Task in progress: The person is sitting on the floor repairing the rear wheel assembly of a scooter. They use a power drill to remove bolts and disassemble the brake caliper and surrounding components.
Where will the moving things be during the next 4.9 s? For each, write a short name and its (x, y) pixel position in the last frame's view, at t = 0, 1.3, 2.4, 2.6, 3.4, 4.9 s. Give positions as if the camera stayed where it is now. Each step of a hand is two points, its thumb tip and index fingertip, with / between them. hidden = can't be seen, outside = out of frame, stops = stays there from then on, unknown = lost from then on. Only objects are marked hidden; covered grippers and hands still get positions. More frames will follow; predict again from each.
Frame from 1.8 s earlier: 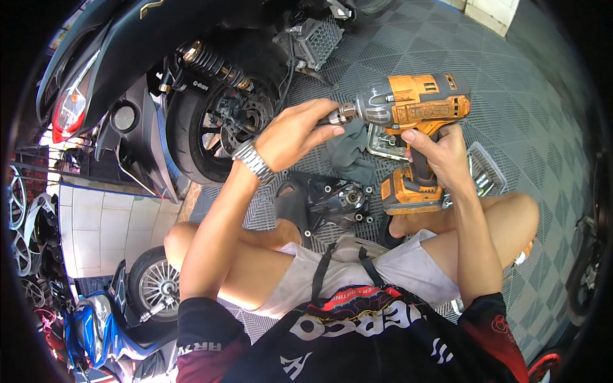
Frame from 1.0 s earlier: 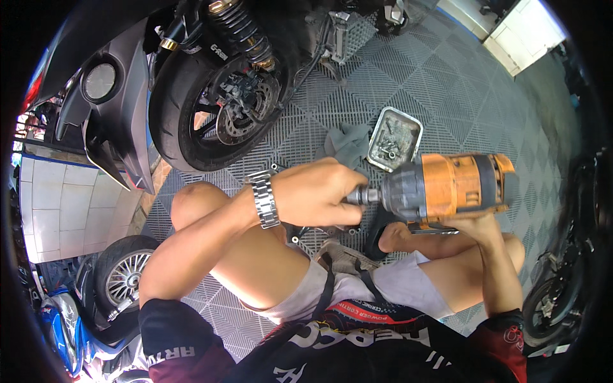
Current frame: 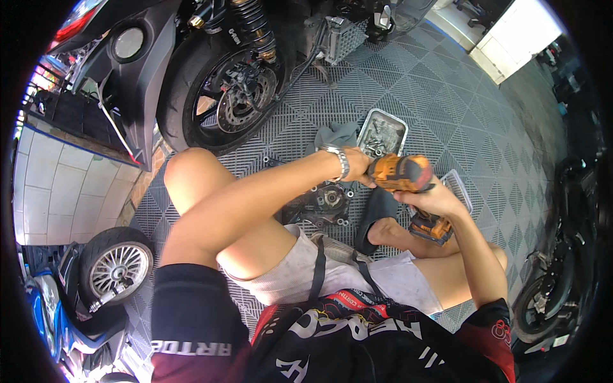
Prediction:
orange cordless impact wrench: (407, 182) (336, 227) (343, 206) (345, 202) (350, 192) (364, 193)
left hand: (372, 186)/(372, 173) (336, 206)/(339, 207) (353, 200)/(340, 192) (354, 194)/(344, 187) (358, 180)/(346, 178) (344, 191)/(345, 186)
right hand: (400, 198)/(397, 184) (350, 231)/(349, 203) (349, 221)/(351, 199) (347, 215)/(352, 196) (341, 206)/(351, 188) (364, 204)/(362, 185)

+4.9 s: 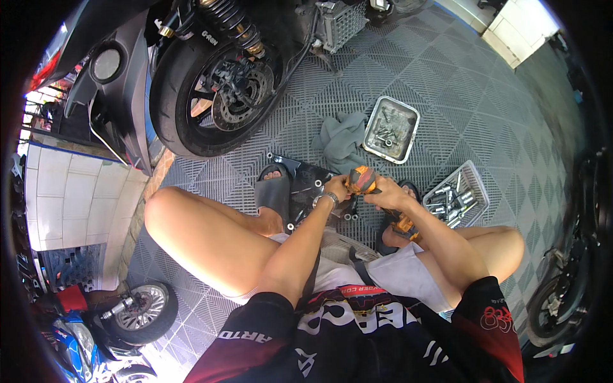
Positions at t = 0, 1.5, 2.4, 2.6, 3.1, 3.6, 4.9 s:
orange cordless impact wrench: (369, 187) (519, 193) (472, 177) (424, 175) (356, 211) (341, 218) (331, 184)
long steel socket extension bit: hidden (505, 97) (420, 113) (368, 144) hidden hidden hidden
left hand: (349, 184)/(350, 178) (328, 196)/(326, 197) (356, 123)/(356, 129) (354, 123)/(359, 131) (341, 189)/(345, 192) (329, 198)/(334, 202) (324, 160)/(322, 166)
right hand: (366, 199)/(365, 178) (528, 190)/(516, 168) (466, 178)/(458, 163) (414, 184)/(408, 174) (365, 223)/(351, 189) (356, 226)/(340, 193) (328, 195)/(335, 174)

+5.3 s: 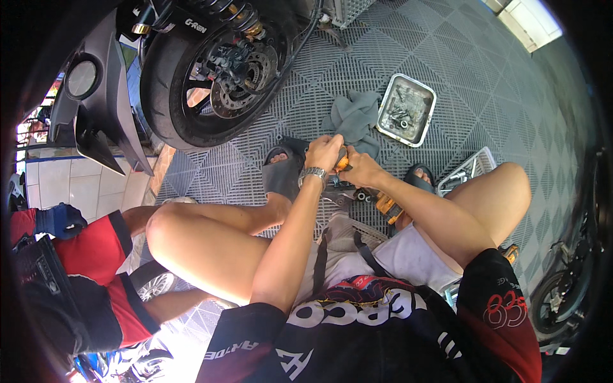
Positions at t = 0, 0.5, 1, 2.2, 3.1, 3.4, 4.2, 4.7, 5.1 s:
orange cordless impact wrench: (345, 164) (354, 160) (363, 163) (449, 164) (498, 165) (475, 176) (455, 193) (443, 201) (462, 189)
long steel socket extension bit: hidden hidden hidden (380, 177) (398, 127) (354, 100) (347, 108) (350, 119) (359, 125)
left hand: (338, 140)/(335, 146) (347, 135)/(342, 148) (317, 146)/(321, 154) (381, 165)/(379, 154) (410, 133)/(408, 128) (320, 68)/(343, 103) (331, 75)/(369, 89) (349, 85)/(346, 127) (357, 96)/(363, 141)
right hand: (341, 175)/(349, 157) (350, 175)/(354, 155) (364, 177)/(362, 164) (439, 178)/(440, 162) (479, 167)/(481, 151) (449, 184)/(465, 129) (430, 200)/(441, 141) (425, 205)/(438, 153) (445, 211)/(432, 182)

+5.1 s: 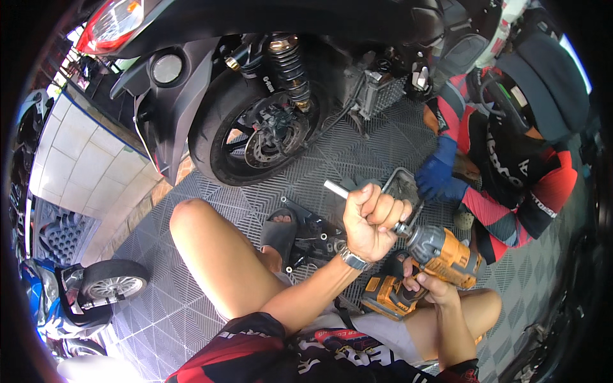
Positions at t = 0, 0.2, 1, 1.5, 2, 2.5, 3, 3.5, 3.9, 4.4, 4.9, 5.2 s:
orange cordless impact wrench: (433, 263) (436, 263) (416, 276) (432, 260) (406, 281) (417, 262) (431, 247) (463, 255) (464, 253) (469, 257) stops
long steel socket extension bit: (362, 203) (367, 201) (362, 205) (363, 202) (371, 213) (379, 204) (409, 166) (468, 179) (476, 195) (488, 209) stops
black metal swingarm plate: (314, 239) (314, 239) (314, 239) (314, 239) (314, 239) (314, 239) (328, 228) (317, 228) (303, 228) hidden hidden hidden
left hand: (367, 182)/(363, 215) (374, 177)/(374, 208) (363, 176)/(353, 202) (359, 174)/(356, 207) (361, 164)/(359, 190) (370, 176)/(372, 196) (355, 246)/(356, 240) (341, 258)/(346, 252) (343, 260)/(339, 258) stops
right hand: (416, 279)/(409, 257) (418, 273)/(407, 256) (396, 282)/(409, 243) (421, 268)/(406, 263) (394, 281)/(412, 246) (395, 272)/(398, 258) (408, 268)/(428, 244) (443, 278)/(467, 238) (447, 276)/(473, 223) (449, 272)/(487, 230) (450, 288)/(467, 239) (447, 286)/(476, 236)

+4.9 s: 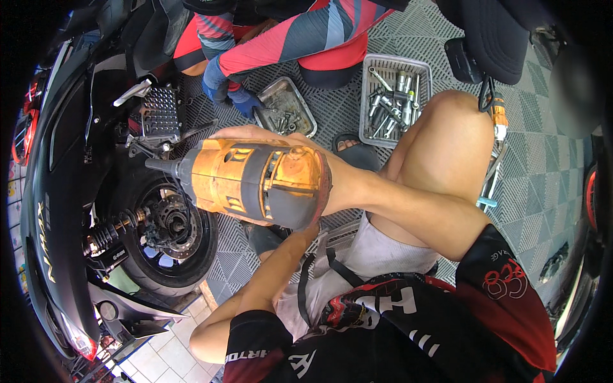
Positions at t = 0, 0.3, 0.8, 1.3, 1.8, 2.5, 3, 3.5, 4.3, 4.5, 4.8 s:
orange cordless impact wrench: (255, 182) (253, 183) (273, 177) (301, 165) (301, 170) (313, 161) (323, 156) (324, 149) (294, 185) (284, 195) (287, 185)
long steel socket extension bit: (161, 166) (157, 168) (168, 177) (204, 174) (213, 170) (224, 159) (231, 153) (232, 146) (264, 187) hidden hidden
left hand: (314, 205)/(311, 206) (317, 203)/(314, 204) (323, 201)/(320, 203) (297, 218)/(297, 219) (296, 184)/(297, 184) (297, 186)/(295, 180) (298, 183)/(298, 182) (292, 172)/(289, 167) (257, 174)/(265, 177) (276, 180)/(280, 188) (304, 182)/(305, 179)
right hand: (272, 239)/(236, 161) (272, 237)/(230, 150) (277, 223)/(240, 149) (299, 197)/(287, 185) (295, 187)/(273, 146) (307, 166)/(287, 131) (313, 170)/(298, 146) (319, 172)/(306, 158) (306, 205)/(291, 185) (295, 208)/(275, 190) (299, 196)/(291, 185)

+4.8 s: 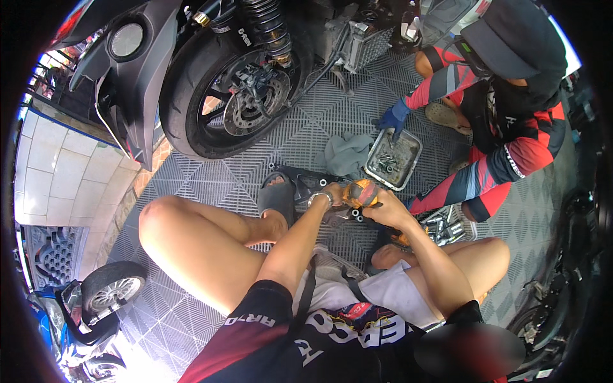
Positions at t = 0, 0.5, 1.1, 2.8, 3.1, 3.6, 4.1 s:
orange cordless impact wrench: (366, 197) (353, 195) (343, 197) (338, 205) (343, 207) (348, 205) (350, 203)
left hand: (339, 201)/(339, 199) (339, 189)/(340, 190) (331, 207)/(323, 193) (331, 201)/(329, 198) (328, 204)/(327, 200) (337, 193)/(328, 196) (337, 191)/(325, 195)
right hand: (368, 213)/(366, 200) (355, 210)/(356, 187) (345, 211)/(346, 189) (342, 216)/(347, 192) (342, 219)/(348, 198) stops

